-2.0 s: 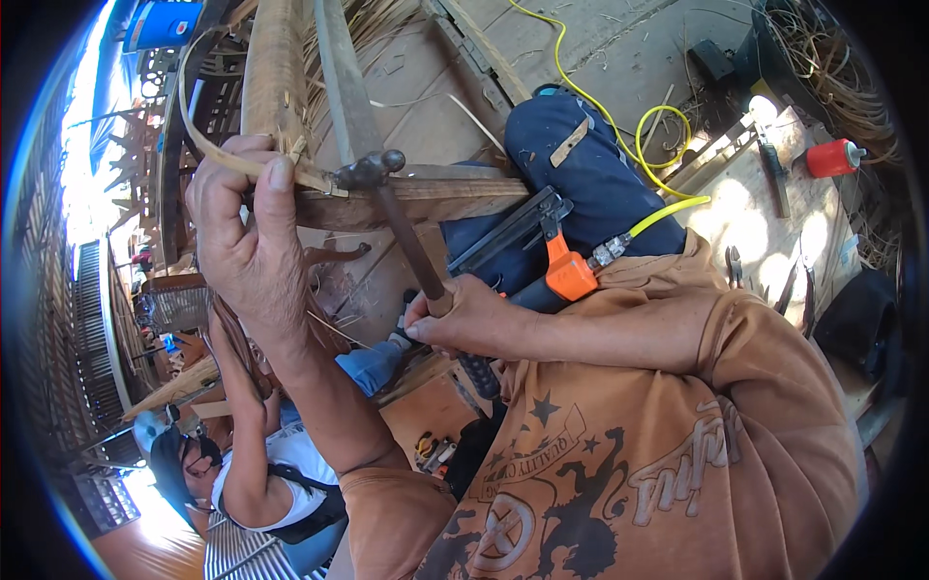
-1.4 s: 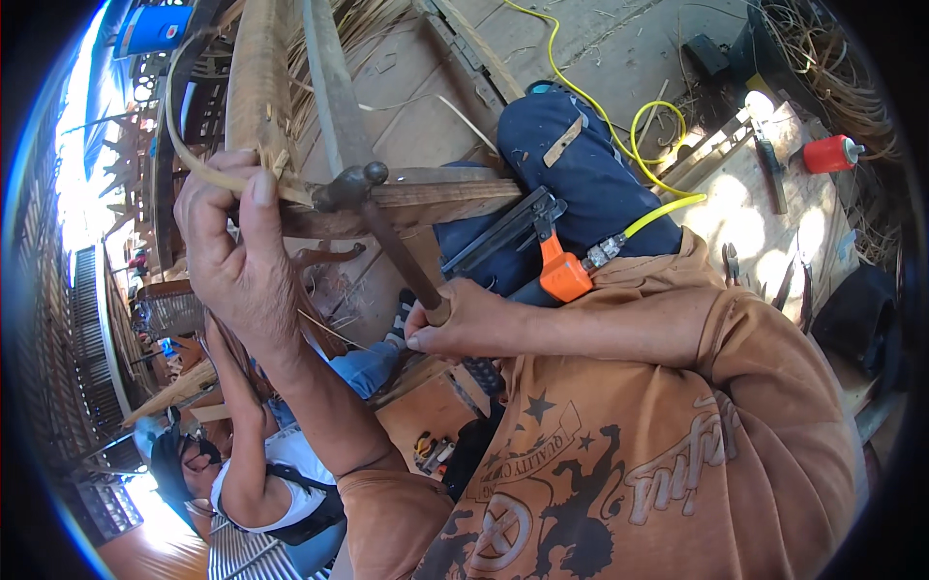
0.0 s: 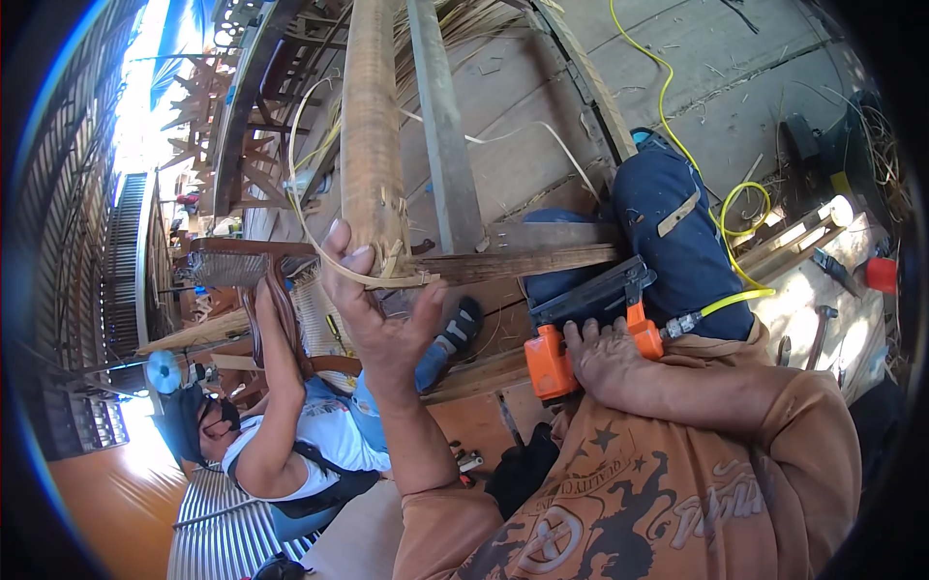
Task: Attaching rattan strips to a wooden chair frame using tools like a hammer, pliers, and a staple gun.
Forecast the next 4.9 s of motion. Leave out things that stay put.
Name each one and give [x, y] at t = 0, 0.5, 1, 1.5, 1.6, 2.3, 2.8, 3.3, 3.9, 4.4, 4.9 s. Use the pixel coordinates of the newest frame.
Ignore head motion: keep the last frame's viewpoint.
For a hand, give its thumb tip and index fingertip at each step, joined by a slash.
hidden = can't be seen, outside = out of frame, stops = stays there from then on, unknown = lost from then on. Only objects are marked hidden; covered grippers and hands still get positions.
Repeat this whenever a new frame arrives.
orange pneumatic staple gun: [588, 333] [562, 362] [587, 286] [555, 312] [556, 314] [567, 298] [581, 282] [570, 293] [551, 287] [570, 273] [570, 288]
long rattan strip: [316, 249] [317, 247] [312, 237] [312, 243] [315, 243] [319, 231] [315, 231] [318, 231] [316, 226] [317, 225] [291, 244]
left hand: [435, 279]/[363, 250] [426, 278]/[340, 259] [439, 281]/[340, 288] [436, 287]/[341, 288] [436, 289]/[341, 286] [436, 287]/[340, 287] [431, 274]/[337, 283] [381, 301]/[337, 262] [381, 260]/[359, 233] [378, 262]/[373, 238] [360, 260]/[377, 249]
right hand: [587, 363]/[574, 328] [614, 411]/[587, 319] [585, 356]/[569, 322] [569, 367]/[555, 338] [569, 370]/[558, 340] [576, 369]/[561, 321] [588, 353]/[575, 309] [583, 364]/[570, 319] [572, 358]/[555, 316] [586, 348]/[568, 293] [588, 360]/[570, 304]

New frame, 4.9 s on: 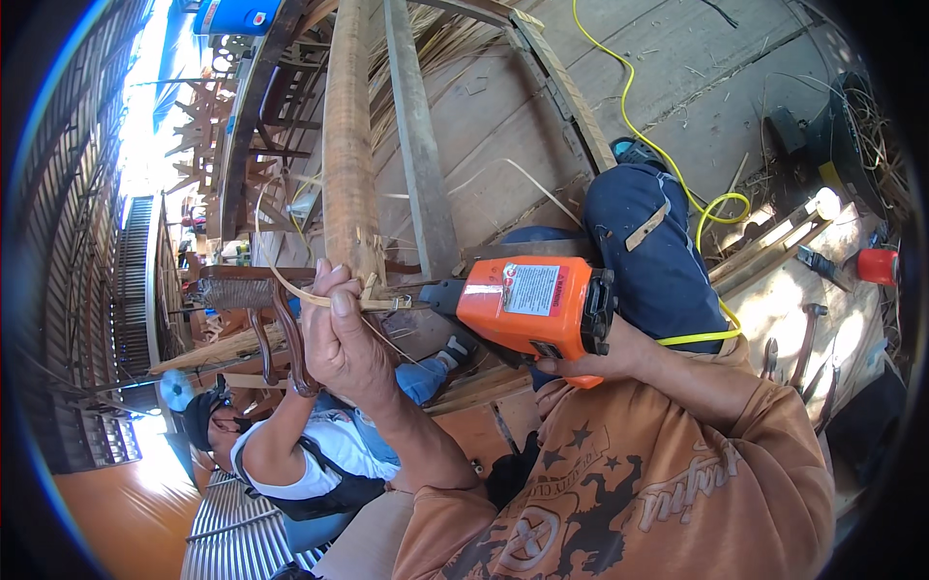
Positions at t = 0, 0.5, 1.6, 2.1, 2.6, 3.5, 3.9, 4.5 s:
orange pneumatic staple gun: [525, 307] [473, 378] [570, 343] [565, 356] stops
long rattan strip: [283, 281] [284, 280] [289, 255] [272, 333] [279, 266] [414, 239] [294, 299] [286, 243]
large metal scissors: [826, 394] [826, 394] [826, 394] [826, 383] [825, 376] [626, 270] [833, 351] [826, 378]
left hand: [338, 293]/[354, 281] [340, 295]/[349, 285] [345, 288]/[348, 289] [203, 324]/[225, 289] [236, 257]/[252, 243] [455, 248]/[462, 225] [278, 280]/[262, 275] [252, 244]/[258, 219]
right hand: [545, 372]/[527, 322] [526, 417]/[508, 365] [564, 381]/[551, 350] [703, 300]/[700, 293] [813, 377]/[839, 371] [592, 304]/[612, 241] [811, 334]/[826, 339] [780, 398]/[787, 392]

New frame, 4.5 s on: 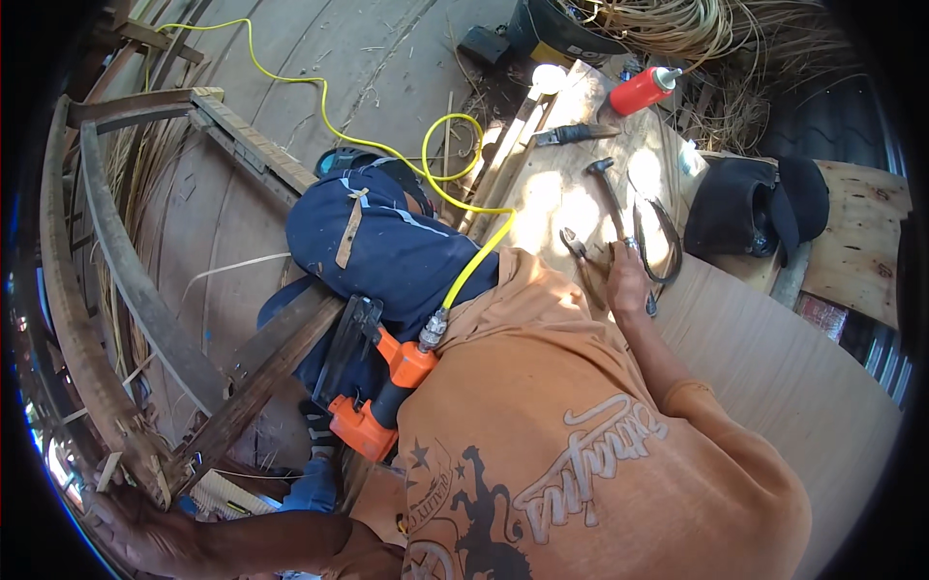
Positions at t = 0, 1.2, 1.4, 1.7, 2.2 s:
long rattan strip: [107, 473] [92, 503] stops
small thin metal prying tool: [627, 268] [232, 440] [227, 444] [202, 417] [216, 455]
right hand: [615, 263]/[618, 253] [246, 438]/[266, 421] [238, 450]/[261, 430] [208, 434]/[236, 428] [223, 462]/[247, 441]

